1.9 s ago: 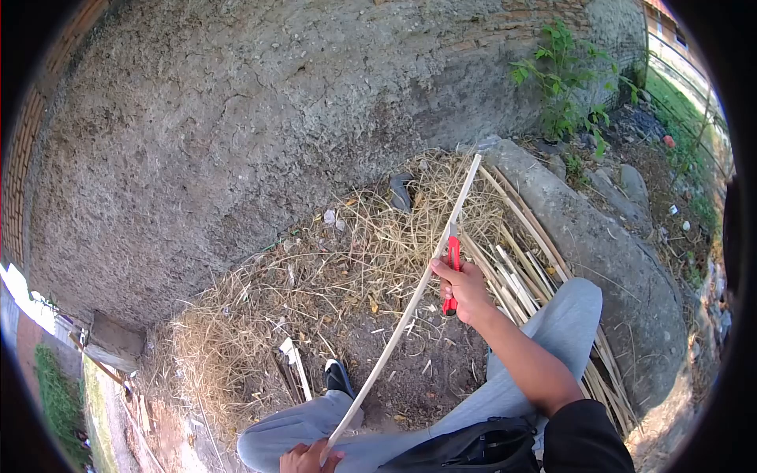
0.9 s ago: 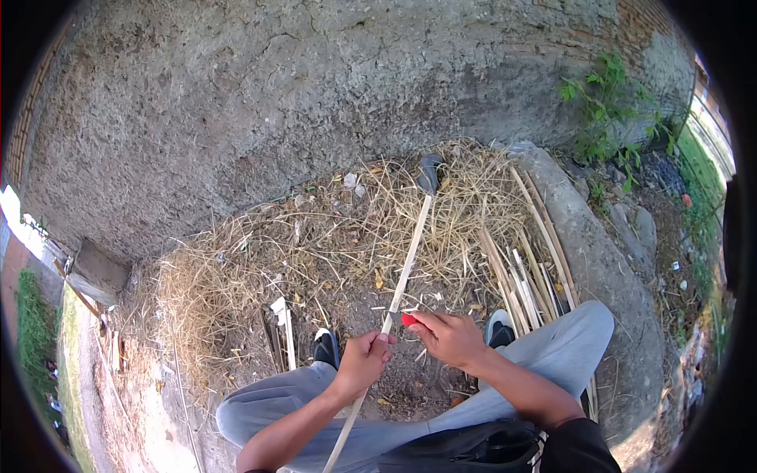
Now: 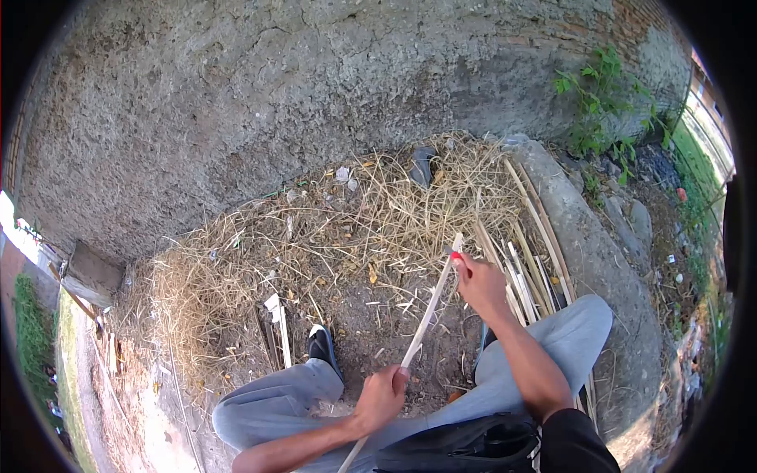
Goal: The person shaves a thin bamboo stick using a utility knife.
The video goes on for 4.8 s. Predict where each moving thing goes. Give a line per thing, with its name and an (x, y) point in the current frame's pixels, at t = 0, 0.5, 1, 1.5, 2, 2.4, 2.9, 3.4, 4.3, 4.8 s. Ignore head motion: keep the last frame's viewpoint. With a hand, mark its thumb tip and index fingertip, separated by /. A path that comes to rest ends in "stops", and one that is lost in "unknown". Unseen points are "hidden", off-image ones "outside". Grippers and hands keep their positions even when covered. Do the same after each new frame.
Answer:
thin bamboo stick: (412, 351) (374, 323) (381, 325) (406, 349) (377, 318) (388, 317) (387, 322) (392, 325) (400, 341) (391, 338)
red utility knife: (460, 264) (411, 316) (408, 315) (456, 263) (439, 292) (434, 296) (421, 313) (419, 315) (474, 257) (466, 254)
left hand: (400, 366)/(401, 375) (372, 334)/(379, 342) (379, 336)/(384, 347) (393, 355)/(392, 366) (373, 333)/(382, 347) (382, 334)/(390, 345) (387, 335)/(398, 344) (388, 336)/(393, 355) (390, 354)/(390, 374) (384, 347)/(386, 366)
right hand: (458, 261)/(460, 256) (406, 320)/(411, 307) (403, 322)/(409, 307) (453, 268)/(456, 268) (434, 294)/(434, 283) (427, 300)/(429, 290) (417, 319)/(420, 305) (415, 320)/(422, 308) (470, 261)/(474, 248) (463, 257)/(463, 254)

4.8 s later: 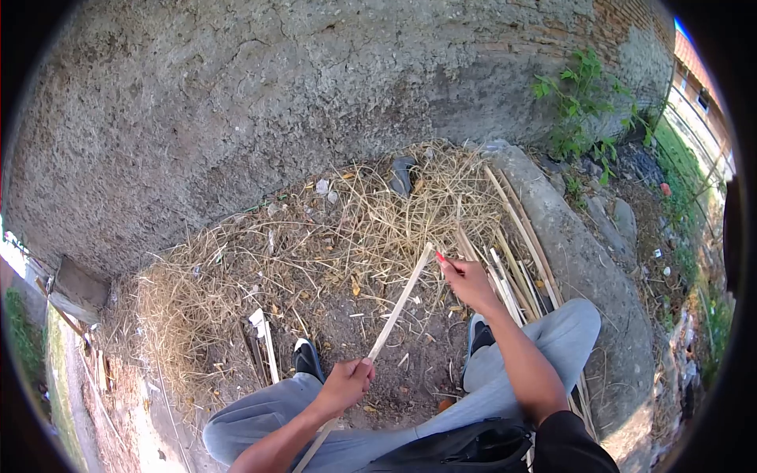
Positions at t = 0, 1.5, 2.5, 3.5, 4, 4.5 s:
red utility knife: (447, 264) (435, 281) (395, 334) (400, 325) (424, 296) (450, 263)
left hand: (368, 360)/(372, 379) (376, 371)/(374, 383) (362, 347)/(370, 370) (368, 355)/(373, 377) (373, 371)/(375, 392) (376, 376)/(374, 396)
right hand: (444, 267)/(444, 263) (432, 282)/(439, 283) (393, 341)/(403, 338) (397, 331)/(406, 329) (420, 299)/(427, 295) (445, 267)/(452, 266)

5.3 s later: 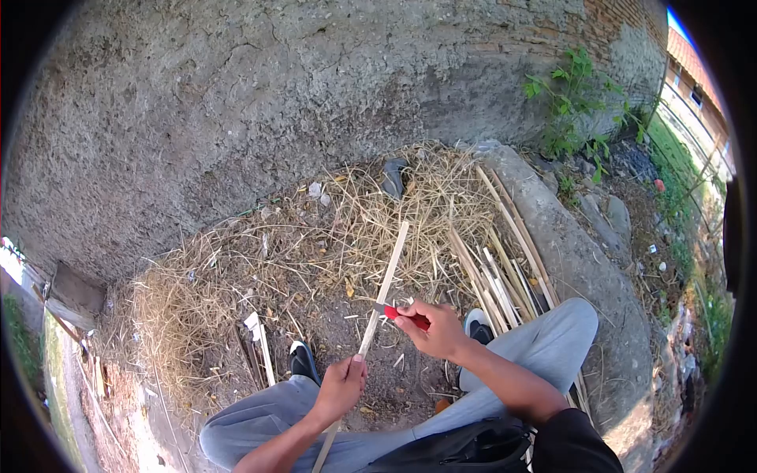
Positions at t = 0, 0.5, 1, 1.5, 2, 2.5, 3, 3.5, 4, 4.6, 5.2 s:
thin bamboo stick: (365, 343) (363, 346) (364, 344) (384, 355) (366, 335) (368, 347) (367, 350) (381, 356) (373, 353) (378, 352) (380, 364)
red utility knife: (401, 316) (388, 332) (391, 324) (440, 270) (406, 315) (400, 319) (399, 313) (444, 263) (430, 277) (420, 305) (438, 274)
left hand: (359, 356)/(364, 378) (359, 354)/(359, 371) (360, 357)/(364, 374) (370, 383)/(368, 398) (357, 359)/(359, 378) (362, 366)/(363, 386) (363, 368)/(364, 387) (370, 381)/(369, 400) (364, 370)/(364, 390) (369, 375)/(368, 391) (371, 386)/(368, 405)
right hand: (398, 320)/(407, 317) (387, 338)/(396, 334) (388, 330)/(395, 325) (438, 274)/(442, 275) (402, 322)/(412, 316) (396, 326)/(406, 321) (396, 319)/(406, 315) (440, 266)/(447, 267) (430, 277)/(430, 283) (417, 309)/(427, 306) (434, 277)/(443, 278)

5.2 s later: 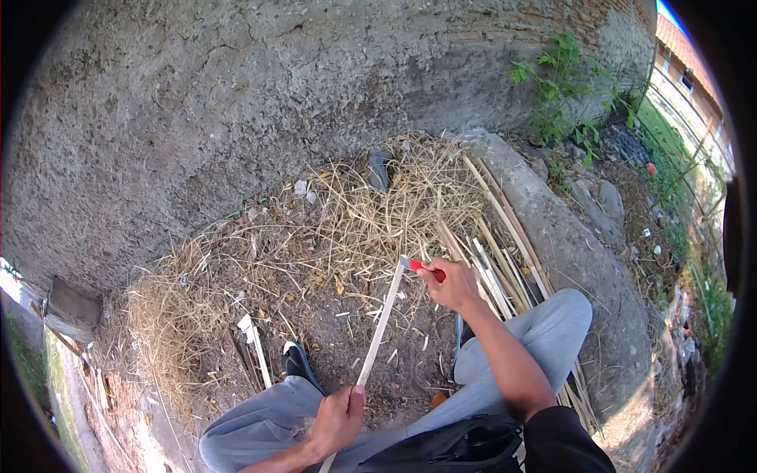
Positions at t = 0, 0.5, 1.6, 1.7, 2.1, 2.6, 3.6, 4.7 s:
thin bamboo stick: (368, 364) (364, 356) (371, 351) (369, 352) (365, 364) (369, 359) (364, 356) (354, 356)
red utility knife: (423, 270) (423, 271) (416, 287) (416, 285) (428, 270) (431, 262) (398, 311) (379, 337)
left hand: (359, 388)/(359, 406) (355, 375)/(357, 397) (357, 379)/(361, 400) (357, 382)/(359, 403) (355, 385)/(354, 404) (358, 378)/(358, 397) (358, 360)/(362, 382) (349, 367)/(355, 385)
right hand: (420, 273)/(429, 274) (423, 271)/(426, 278) (413, 289)/(421, 286) (412, 288)/(421, 284) (425, 271)/(433, 272) (428, 263)/(429, 264) (388, 318)/(390, 311) (378, 344)/(379, 333)

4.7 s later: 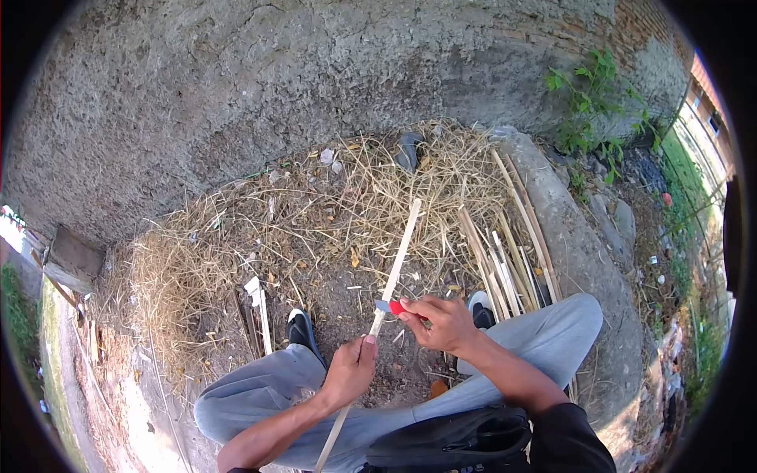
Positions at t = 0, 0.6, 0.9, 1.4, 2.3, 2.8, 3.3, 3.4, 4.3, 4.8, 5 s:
thin bamboo stick: (375, 328) (385, 336) (386, 334) (392, 340) (403, 340) (377, 331) stops
red utility knife: (405, 310) (428, 279) (431, 272) (456, 247) (473, 251) (427, 274) (410, 298) (418, 290) (436, 266) (426, 280) (426, 284)
left hand: (369, 338)/(371, 358) (381, 348)/(380, 372) (380, 350)/(378, 373) (381, 351)/(378, 372) (397, 355)/(397, 355) (380, 333)/(389, 339) (380, 338)/(385, 352) (382, 344)/(385, 359) (377, 340)/(383, 358) stops
right hand: (403, 316)/(406, 305) (424, 281)/(429, 274) (428, 275)/(432, 270) (454, 245)/(454, 248) (464, 238)/(460, 248) (428, 275)/(428, 257) (407, 303)/(416, 300) (414, 292)/(422, 290) (434, 257)/(435, 268) (422, 287)/(431, 283) (422, 288)/(428, 283)

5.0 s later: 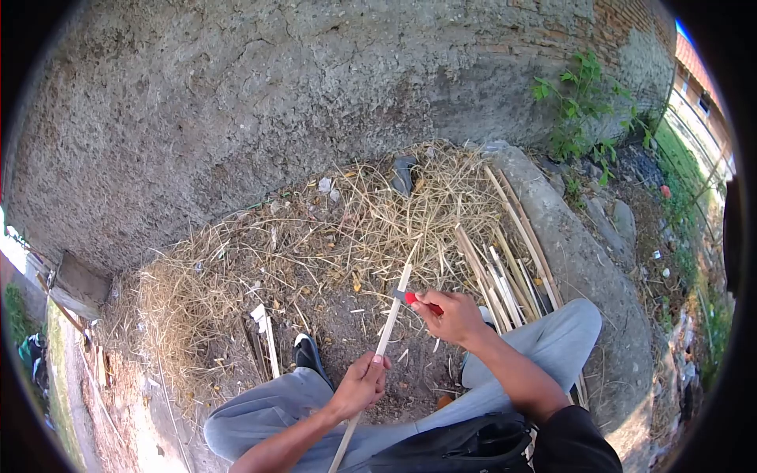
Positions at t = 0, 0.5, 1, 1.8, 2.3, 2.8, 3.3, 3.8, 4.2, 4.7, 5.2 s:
red utility knife: (420, 303) (414, 306) (413, 303) (420, 289) (423, 289) (427, 296) (423, 294) (427, 283) (432, 285) (429, 288) (425, 293)
left hand: (378, 354)/(386, 372) (377, 365)/(380, 382) (378, 365)/(381, 380) (376, 361)/(377, 378) (373, 355)/(382, 369) (381, 368)/(385, 379) (377, 367)/(380, 376) (370, 357)/(374, 369) (373, 358)/(378, 370) (377, 361)/(382, 362) (378, 370)/(379, 377)
right hand: (416, 307)/(422, 301) (409, 310)/(416, 306) (409, 305)/(418, 303) (417, 289)/(425, 296) (419, 291)/(428, 291) (422, 298)/(432, 296) (417, 295)/(425, 294) (425, 283)/(430, 287) (428, 288)/(434, 289) (422, 293)/(431, 289) (419, 296)/(429, 297)

